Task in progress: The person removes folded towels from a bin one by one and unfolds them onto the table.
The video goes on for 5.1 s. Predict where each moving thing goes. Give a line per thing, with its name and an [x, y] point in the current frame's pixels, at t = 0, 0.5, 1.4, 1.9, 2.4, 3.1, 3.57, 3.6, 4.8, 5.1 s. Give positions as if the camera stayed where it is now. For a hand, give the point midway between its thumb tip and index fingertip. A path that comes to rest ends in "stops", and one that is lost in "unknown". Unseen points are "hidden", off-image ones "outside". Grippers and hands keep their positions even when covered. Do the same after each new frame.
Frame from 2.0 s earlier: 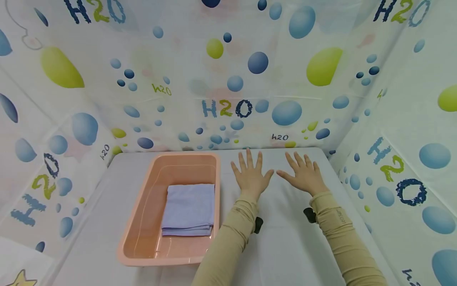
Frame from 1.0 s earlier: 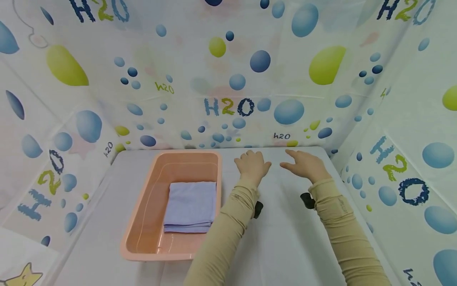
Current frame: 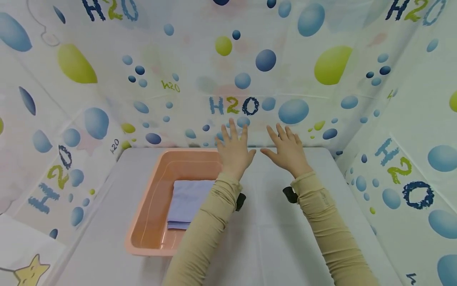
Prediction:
right hand: [259, 138] [235, 134] [195, 138] [180, 147] [175, 158] [170, 165] [171, 175] [171, 176] [170, 191] [170, 192]

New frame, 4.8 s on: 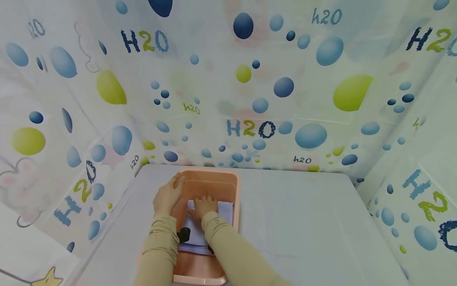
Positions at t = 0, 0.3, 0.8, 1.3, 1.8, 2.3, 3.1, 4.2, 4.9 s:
light blue towel: [206, 226] [206, 226] [206, 226] [206, 226] [204, 227] [204, 226] [205, 223] [207, 199] [211, 192]
left hand: [176, 174] [175, 174] [175, 175] [175, 175] [174, 175] [175, 175] [173, 174] [174, 172] [191, 169]
right hand: [185, 205] [184, 207] [183, 208] [186, 207] [183, 209] [183, 208] [182, 205] [187, 182] [193, 165]

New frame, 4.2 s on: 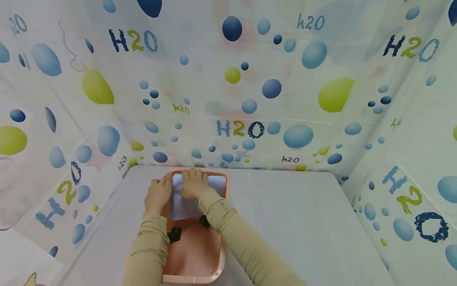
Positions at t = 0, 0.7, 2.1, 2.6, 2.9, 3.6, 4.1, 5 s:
light blue towel: [196, 197] [197, 190] [193, 170] [200, 172] [203, 172] [216, 179] [234, 180] [257, 180]
left hand: [163, 172] [180, 169] [166, 162] [169, 156] [171, 156] [187, 157] [203, 168] [232, 169]
right hand: [176, 182] [182, 165] [201, 149] [211, 147] [212, 151] [231, 145] [248, 160] [273, 166]

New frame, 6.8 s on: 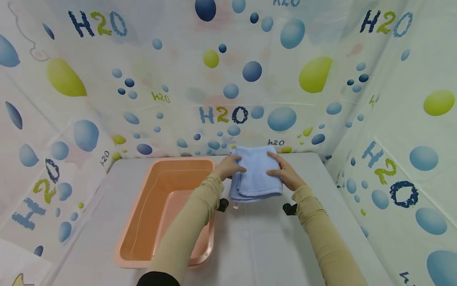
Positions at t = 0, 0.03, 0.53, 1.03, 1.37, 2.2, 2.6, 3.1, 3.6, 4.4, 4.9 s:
light blue towel: [256, 173] [257, 173] [256, 177] [258, 181] [257, 186] [257, 191] stops
left hand: [238, 164] [238, 164] [235, 166] [236, 169] [235, 174] [234, 182] [235, 183] [233, 187] [230, 178] [230, 190] [233, 204]
right hand: [261, 162] [261, 162] [262, 168] [262, 175] [260, 179] [261, 184] [263, 186] [264, 187] [265, 188] [240, 190] [233, 195]

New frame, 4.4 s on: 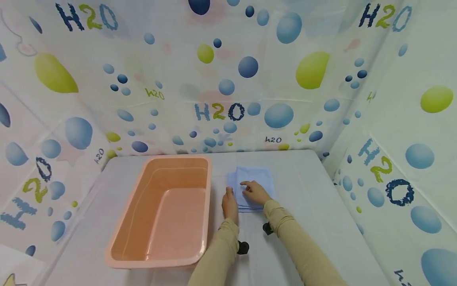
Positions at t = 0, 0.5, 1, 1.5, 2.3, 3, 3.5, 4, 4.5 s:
light blue towel: [252, 188] [252, 188] [250, 187] [250, 187] [250, 190] [254, 189] [261, 189] [268, 190] [269, 191]
left hand: [225, 188] [228, 202] [229, 202] [229, 203] [230, 204] stops
right hand: [236, 188] [229, 193] [232, 195] [229, 194] [239, 188] [263, 178] [286, 179] [302, 190] [301, 195]

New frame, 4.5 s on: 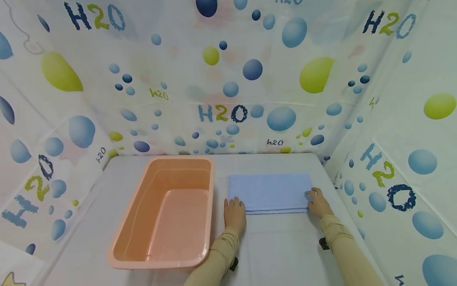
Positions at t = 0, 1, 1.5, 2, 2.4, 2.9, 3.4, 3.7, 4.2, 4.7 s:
light blue towel: [271, 193] [272, 193] [273, 196] [275, 203] [276, 208] [276, 216] [275, 217] [276, 217] [278, 217] [280, 213]
left hand: [236, 206] [235, 209] [236, 212] [236, 220] [236, 227] [235, 236] [235, 232] [234, 227] [242, 213] [241, 199]
right hand: [303, 198] [307, 207] [309, 212] [311, 218] [314, 224] [316, 234] [313, 233] [315, 225] [313, 205] [312, 189]

